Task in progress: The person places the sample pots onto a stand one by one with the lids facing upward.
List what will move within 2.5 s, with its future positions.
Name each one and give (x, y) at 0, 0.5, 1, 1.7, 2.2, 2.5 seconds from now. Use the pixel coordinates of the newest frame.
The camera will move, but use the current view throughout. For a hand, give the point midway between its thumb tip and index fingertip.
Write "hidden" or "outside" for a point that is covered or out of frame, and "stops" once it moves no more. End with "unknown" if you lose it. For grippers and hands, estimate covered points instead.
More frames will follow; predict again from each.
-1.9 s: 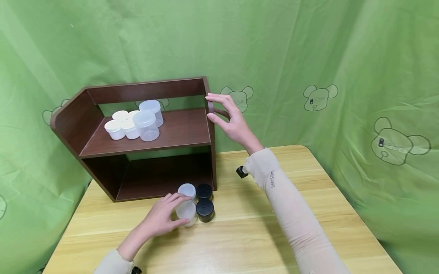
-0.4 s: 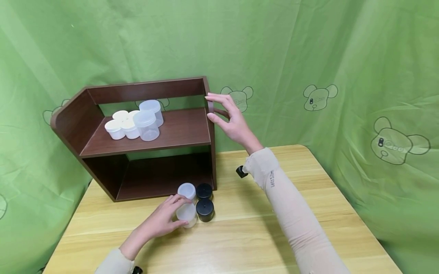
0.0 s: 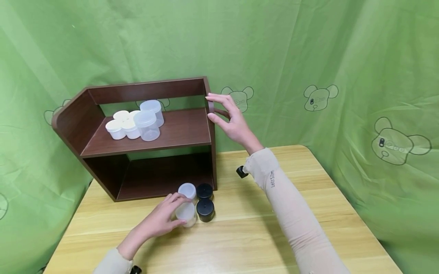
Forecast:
translucent plastic sample pot: (186, 214) (184, 205) (180, 190) (181, 167) (179, 150) (176, 135)
left hand: (201, 210) (199, 202) (195, 187) (195, 166) (192, 147) (190, 132)

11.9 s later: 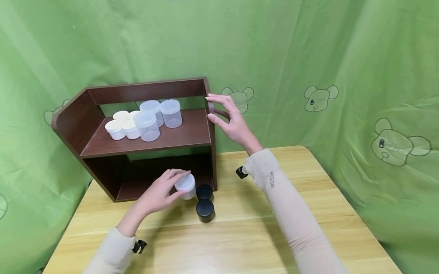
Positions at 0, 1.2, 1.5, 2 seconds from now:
translucent sample pot with whitish lid: (186, 186) (179, 157) (177, 149) (173, 134)
left hand: (201, 182) (192, 153) (191, 145) (186, 129)

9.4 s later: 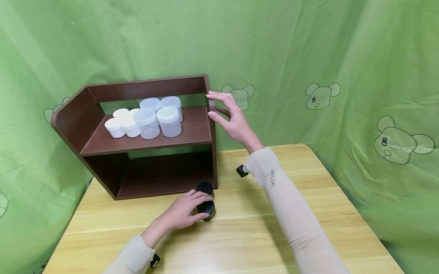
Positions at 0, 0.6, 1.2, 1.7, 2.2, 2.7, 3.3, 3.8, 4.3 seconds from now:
black sample pot: (206, 209) (206, 210) (206, 212) (206, 213) (205, 212) (200, 202) (194, 188) (195, 175) (195, 157)
left hand: (222, 205) (221, 207) (221, 210) (221, 210) (221, 209) (216, 202) (210, 186) (210, 174) (207, 154)

